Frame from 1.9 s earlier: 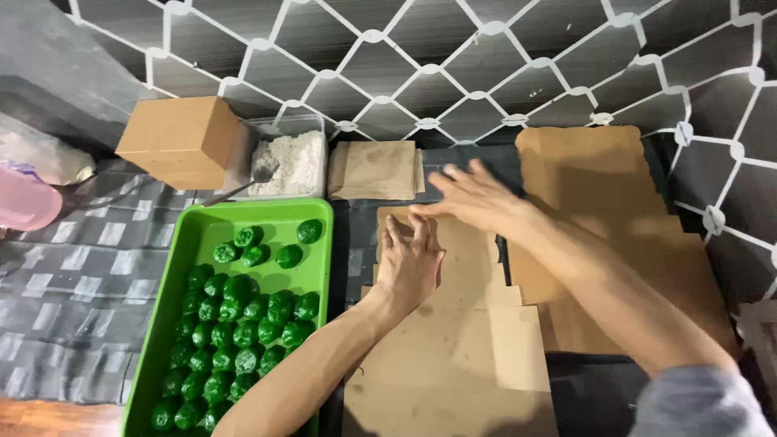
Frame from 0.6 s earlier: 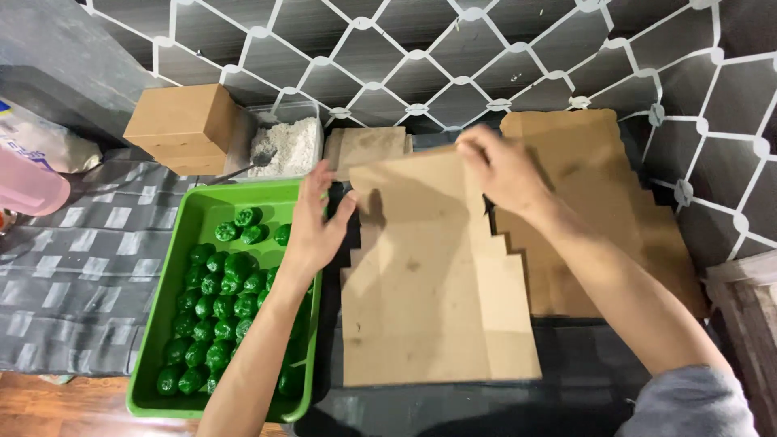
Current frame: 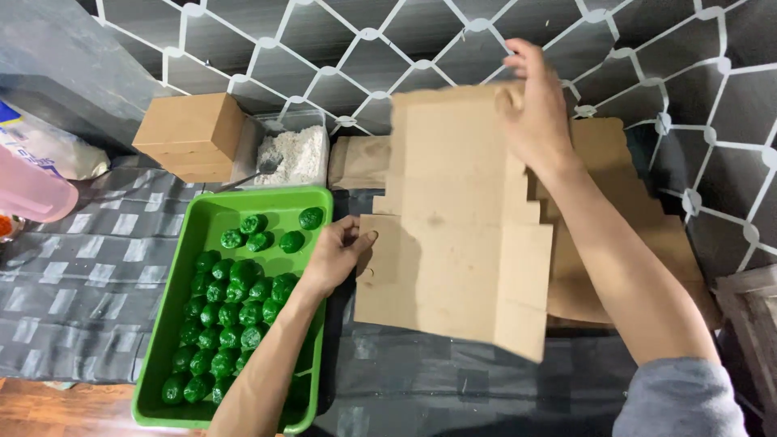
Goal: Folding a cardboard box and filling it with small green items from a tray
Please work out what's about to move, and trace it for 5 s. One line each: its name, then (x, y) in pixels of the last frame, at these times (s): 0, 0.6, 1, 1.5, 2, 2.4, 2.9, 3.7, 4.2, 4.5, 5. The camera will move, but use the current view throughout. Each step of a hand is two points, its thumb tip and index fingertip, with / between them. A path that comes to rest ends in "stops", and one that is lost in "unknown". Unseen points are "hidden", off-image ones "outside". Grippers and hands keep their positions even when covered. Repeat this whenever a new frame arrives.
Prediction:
brown foldable cardboard box: (454, 221) (437, 252) (443, 248) (437, 202) (440, 202) (440, 195) stops
left hand: (374, 234)/(374, 234) (366, 235)/(371, 226) (367, 229)/(368, 217) (361, 245)/(354, 203) (365, 233)/(381, 222) (373, 235)/(380, 223) (382, 240)/(385, 225) (397, 248)/(392, 228) (399, 249)/(394, 230) (406, 250)/(397, 232) (406, 249)/(397, 235)
right hand: (504, 94)/(508, 46) (508, 166)/(504, 147) (511, 152)/(488, 125) (493, 105)/(471, 71) (398, 283)/(375, 271) (417, 236)/(406, 243) (423, 242)/(402, 216) (412, 242)/(400, 219) (412, 244)/(402, 225) (409, 247)/(399, 237) (410, 242)/(397, 238)

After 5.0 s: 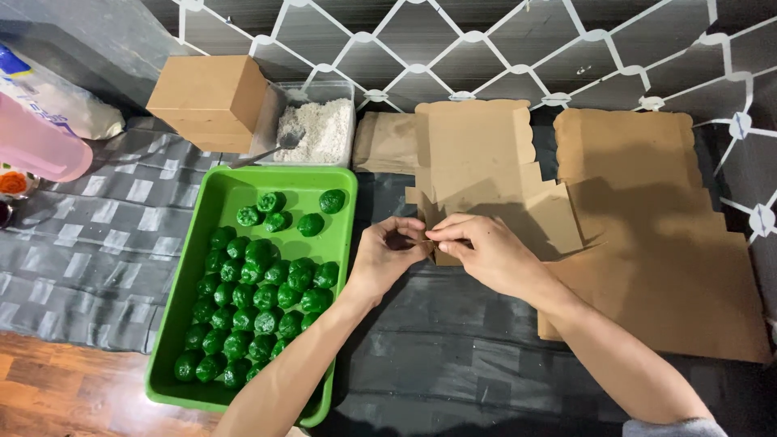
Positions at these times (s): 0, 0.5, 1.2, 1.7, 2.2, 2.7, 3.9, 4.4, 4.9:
brown foldable cardboard box: (481, 188) (484, 186) (488, 184) (492, 187) (496, 193) (488, 187) (478, 182) stops
left hand: (434, 247)/(425, 230) (425, 249)/(423, 230) (426, 237)/(429, 226) (449, 252)/(443, 228) (575, 277)/(564, 268) (581, 261)/(583, 245) (525, 243)/(530, 223) (532, 240)/(533, 219) (531, 234)/(532, 213)
right hand: (442, 244)/(426, 237) (438, 249)/(425, 240) (444, 247)/(429, 240) (570, 181)/(571, 195) (569, 218)/(554, 214) (576, 229)/(558, 222) (545, 251)/(538, 229) (533, 245)/(535, 220) (527, 249)/(532, 216)

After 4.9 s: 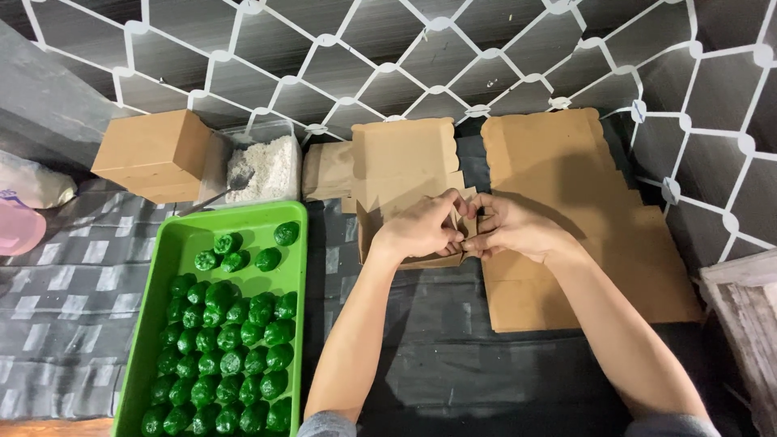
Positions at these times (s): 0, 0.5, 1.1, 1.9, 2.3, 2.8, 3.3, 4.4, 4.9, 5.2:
left hand: (462, 234)/(462, 215) (458, 245)/(463, 220) (462, 243)/(461, 213) (458, 243)/(461, 225) (463, 252)/(462, 233) (448, 255)/(448, 220) (449, 218)/(458, 208) (459, 255)/(450, 224) (466, 255)/(447, 224) (465, 253)/(449, 235)
right hand: (466, 249)/(467, 218) (465, 252)/(464, 219) (468, 251)/(461, 215) (478, 252)/(462, 203) (475, 251)/(462, 202) (470, 249)/(460, 183) (465, 244)/(461, 197) (445, 183)/(439, 165) (449, 184)/(442, 174) (450, 197)/(446, 184)

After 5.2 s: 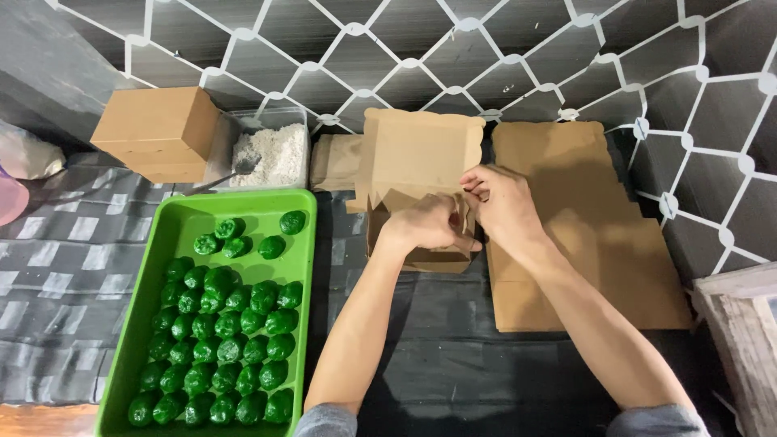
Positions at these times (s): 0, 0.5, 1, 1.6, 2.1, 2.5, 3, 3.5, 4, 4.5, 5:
brown foldable cardboard box: (420, 192) (422, 192) (421, 192) (424, 192) (423, 191) (427, 191) (434, 191) (429, 192) (430, 189) (441, 187) (470, 161)
left hand: (479, 251)/(461, 233) (440, 227)/(459, 212) (461, 202)/(470, 200) (458, 209)/(465, 205) (462, 211)/(464, 205) (463, 211)/(467, 204) (467, 214)/(475, 204) (461, 210)/(467, 205) (461, 209)/(470, 203) (461, 213)/(475, 214) (439, 166)/(398, 138)
right hand: (464, 196)/(461, 182) (470, 211)/(463, 208) (467, 208)/(456, 207) (476, 215)/(480, 202) (465, 209)/(480, 200) (467, 209)/(480, 202) (463, 209)/(477, 198) (465, 208)/(471, 206) (480, 197)/(476, 203) (462, 208)/(465, 200) (484, 189)/(491, 162)

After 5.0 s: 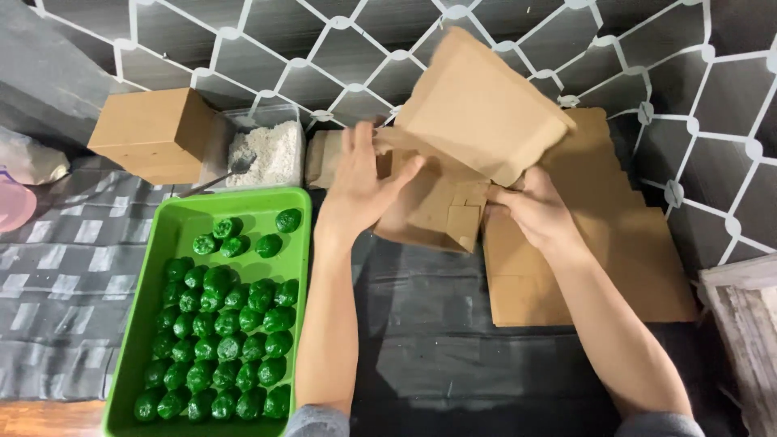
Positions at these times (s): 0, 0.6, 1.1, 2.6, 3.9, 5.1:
brown foldable cardboard box: (461, 158) (501, 185) (548, 216) (472, 176) stops
left hand: (425, 165)/(385, 137) (465, 187)/(434, 118) (479, 193)/(473, 183) (426, 179)/(425, 186) (422, 177)/(424, 190) (430, 182)/(425, 198)
right hand: (476, 187)/(483, 158) (497, 198)/(488, 163) (516, 175)/(501, 172) (441, 178)/(439, 172) (436, 173)/(432, 172) (438, 170)/(432, 169)

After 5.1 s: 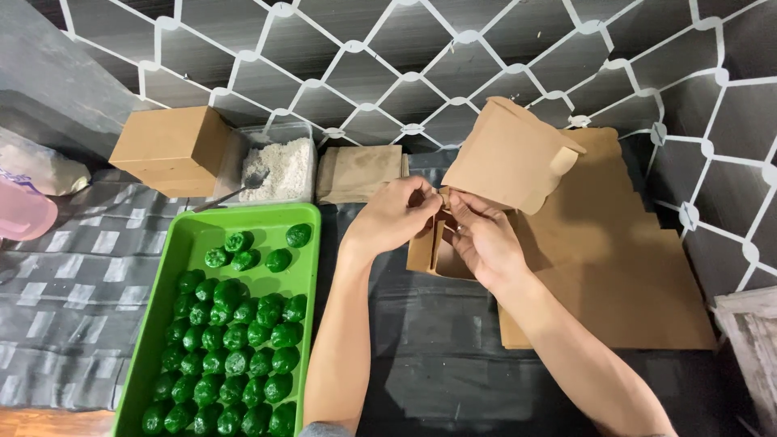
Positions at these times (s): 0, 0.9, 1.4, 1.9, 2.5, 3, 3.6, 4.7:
left hand: (438, 202)/(433, 217) (433, 194)/(431, 215) (433, 195)/(432, 214) (437, 198)/(433, 216) (431, 190)/(429, 203) (442, 198)/(429, 211) (443, 205)/(437, 214) (431, 188)/(418, 195)
right hand: (446, 190)/(440, 188) (449, 194)/(447, 194) (449, 195)/(444, 193) (445, 196)/(443, 192) (441, 198)/(441, 194) (444, 201)/(442, 199) (446, 203)/(443, 197) (436, 207)/(432, 194)

